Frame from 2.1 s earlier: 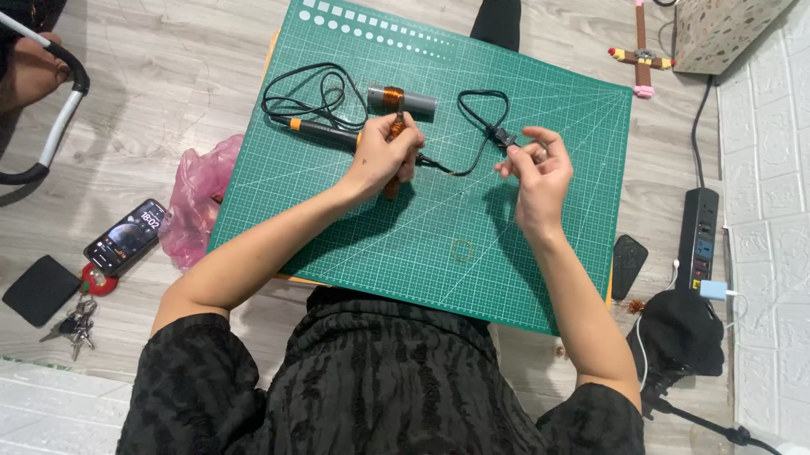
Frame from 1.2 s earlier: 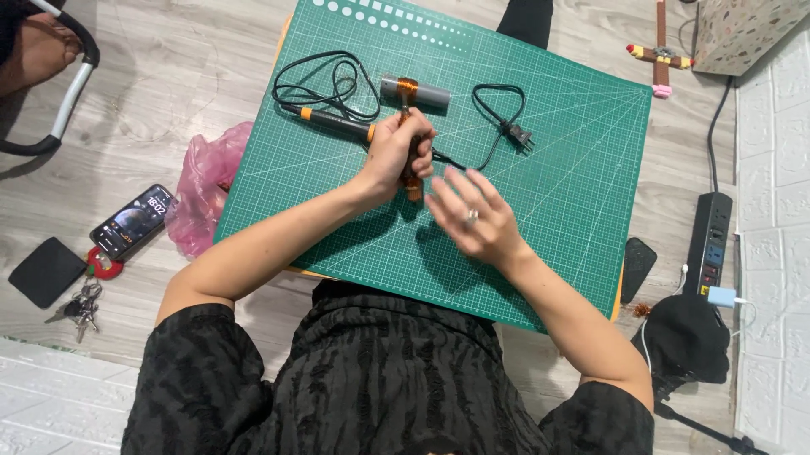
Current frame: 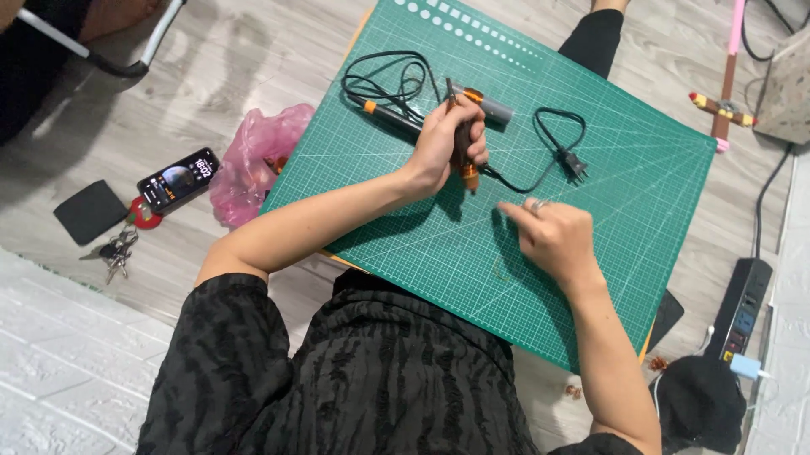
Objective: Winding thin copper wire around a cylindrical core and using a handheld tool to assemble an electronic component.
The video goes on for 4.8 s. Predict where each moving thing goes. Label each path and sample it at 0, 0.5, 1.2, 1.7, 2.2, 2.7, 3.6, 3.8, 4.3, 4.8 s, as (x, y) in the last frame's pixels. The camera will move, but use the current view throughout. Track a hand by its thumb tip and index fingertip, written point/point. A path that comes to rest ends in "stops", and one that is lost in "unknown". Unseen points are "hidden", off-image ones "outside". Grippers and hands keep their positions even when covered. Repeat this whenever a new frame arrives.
dark-handled tool wound with copper wire: (463, 142) (464, 141) (458, 134) (465, 136) (468, 146) (487, 156) (479, 141) (473, 132) (493, 152) (496, 156)
left hand: (474, 106)/(479, 115) (473, 107)/(479, 115) (459, 97)/(464, 102) (464, 99)/(467, 106) (460, 105)/(469, 114) (490, 126)/(498, 126) (483, 110)/(489, 117) (483, 103)/(489, 104) (504, 153)/(525, 136) (514, 160)/(530, 143)
right hand: (525, 207)/(509, 210) (516, 213)/(502, 219) (494, 224)/(479, 217) (488, 235)/(469, 223) (464, 244)/(449, 231) (463, 243)/(448, 232) (481, 234)/(458, 226) (536, 207)/(522, 209) (609, 191)/(591, 168) (574, 194)/(558, 181)

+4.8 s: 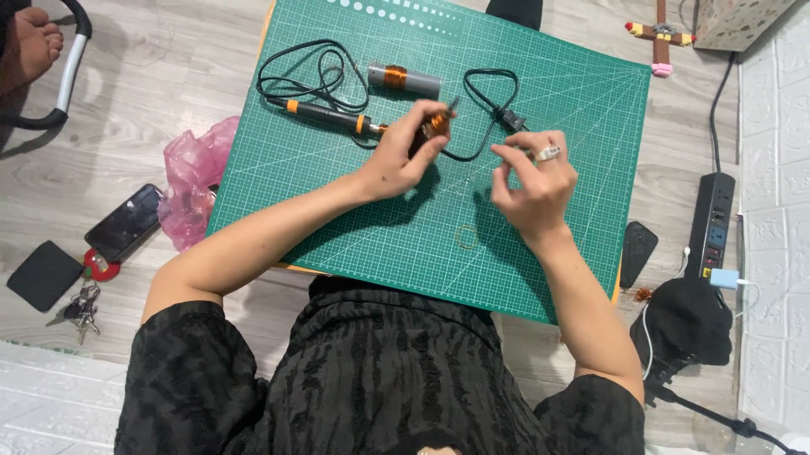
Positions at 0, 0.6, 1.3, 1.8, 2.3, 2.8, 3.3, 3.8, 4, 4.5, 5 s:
dark-handled tool wound with copper wire: (425, 135) (440, 154) (439, 181) (433, 156) (442, 170) (440, 184) (432, 147) (430, 143) (430, 144) (447, 184) (442, 177)
left hand: (443, 135)/(455, 115) (458, 163)/(466, 132) (451, 185)/(472, 164) (453, 160)/(463, 140) (452, 177)/(470, 149) (454, 191)/(474, 172) (458, 148)/(461, 128) (459, 144)/(457, 124) (457, 146)/(455, 124) (460, 192)/(472, 159) (465, 182)/(476, 168)
right hand: (512, 157)/(493, 147) (473, 161)/(464, 162) (478, 154)/(479, 151) (465, 164)/(458, 161) (486, 152)/(477, 160) (472, 159)/(478, 154) (467, 156)/(461, 151) (479, 155)/(464, 149) (473, 171)/(452, 161) (491, 159)/(475, 163) (478, 158)/(477, 158)

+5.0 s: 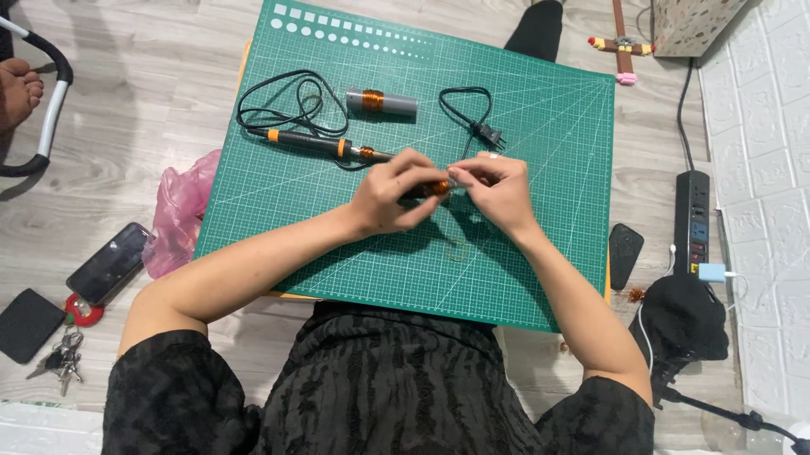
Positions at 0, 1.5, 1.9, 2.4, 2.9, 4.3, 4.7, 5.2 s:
dark-handled tool wound with copper wire: (418, 191) (407, 163) (406, 162) (420, 182) (415, 176) (409, 161) (412, 174) (408, 165)
left hand: (440, 194)/(448, 180) (435, 163)/(431, 147) (429, 159)/(424, 144) (439, 184)/(439, 170) (439, 175)/(432, 165) (428, 162)/(434, 138) (440, 175)/(432, 145) (435, 167)/(435, 156)
right hand: (451, 170)/(450, 170) (448, 177)/(445, 178) (441, 188)/(432, 191) (442, 186)/(436, 188) (440, 191)/(433, 193) (446, 181)/(441, 180) (440, 195)/(434, 191) (440, 189)/(435, 178)

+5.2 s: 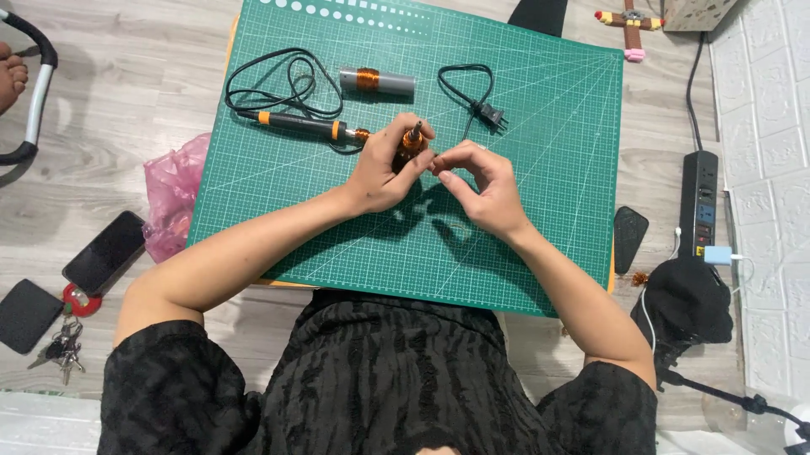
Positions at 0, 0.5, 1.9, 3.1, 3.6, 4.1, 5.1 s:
dark-handled tool wound with copper wire: (406, 149) (408, 150) (378, 155) (366, 141) (361, 125) (365, 121) (365, 115)
left hand: (434, 152)/(433, 140) (427, 149)/(439, 131) (377, 109)/(375, 130) (355, 101)/(363, 116) (337, 86)/(350, 101) (352, 98)/(351, 92) (345, 96)/(352, 85)
right hand: (439, 174)/(434, 163) (436, 178)/(432, 164) (406, 206)/(405, 182) (460, 179)/(466, 182) (410, 227)/(410, 221) (438, 192)/(426, 207) (417, 220)/(405, 221)

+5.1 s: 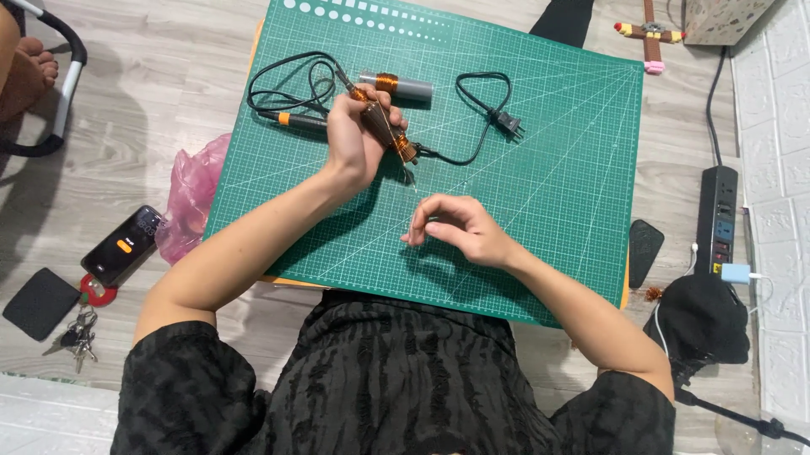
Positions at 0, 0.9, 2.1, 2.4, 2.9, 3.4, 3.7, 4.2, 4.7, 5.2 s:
dark-handled tool wound with copper wire: (381, 123) (404, 141) (439, 172) (439, 170) (441, 168) (451, 192) (439, 172) (445, 178) (450, 183) (433, 156)
left hand: (362, 104)/(369, 93) (400, 123)/(411, 110) (462, 184)/(463, 159) (459, 178)/(463, 153) (460, 171)/(472, 144) (463, 198)/(483, 175) (455, 174)/(474, 150) (458, 185)/(474, 162) (463, 191)/(483, 179) (449, 158)/(463, 134)
right hand: (429, 228)/(417, 228) (547, 134)/(534, 132) (467, 173)/(459, 149) (475, 163)/(465, 159) (487, 166)/(481, 167) (491, 155)/(490, 159) (484, 155)/(484, 157) (489, 160)/(478, 167) (480, 172)/(479, 164) (470, 175)/(459, 167)

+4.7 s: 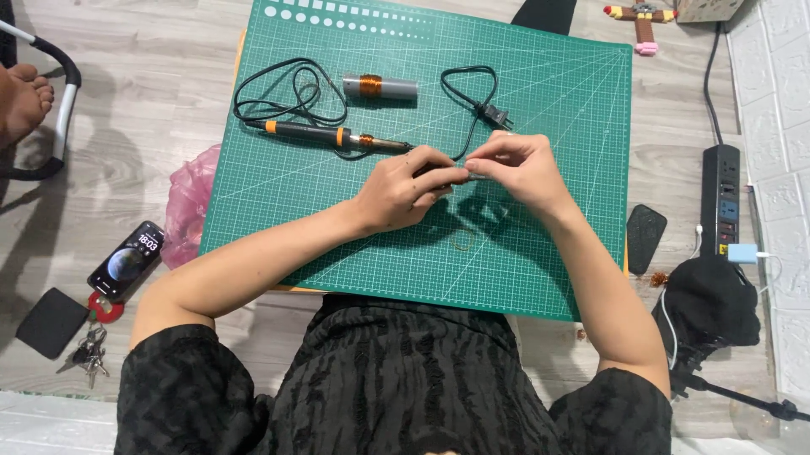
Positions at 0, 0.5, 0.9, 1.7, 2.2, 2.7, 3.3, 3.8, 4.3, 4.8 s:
dark-handled tool wound with copper wire: (437, 181) (418, 154) (417, 158) (430, 192) (412, 154) (423, 171) (429, 181) (435, 191) (440, 187) (439, 181)
left hand: (450, 188)/(469, 174) (434, 155)/(446, 130) (439, 156)/(451, 129) (446, 195)/(462, 171) (433, 154)/(444, 128) (438, 172)/(454, 147) (441, 184)/(442, 170) (444, 193)/(448, 179) (447, 196)/(461, 193) (446, 188)/(466, 179)
right hand: (467, 168)/(466, 160) (456, 172)/(445, 163) (460, 168)/(445, 169) (467, 168)/(458, 171) (459, 168)/(454, 168) (451, 174)/(440, 179) (462, 169)/(449, 174) (472, 175)/(464, 183) (477, 179)/(471, 188) (476, 170)/(472, 177)

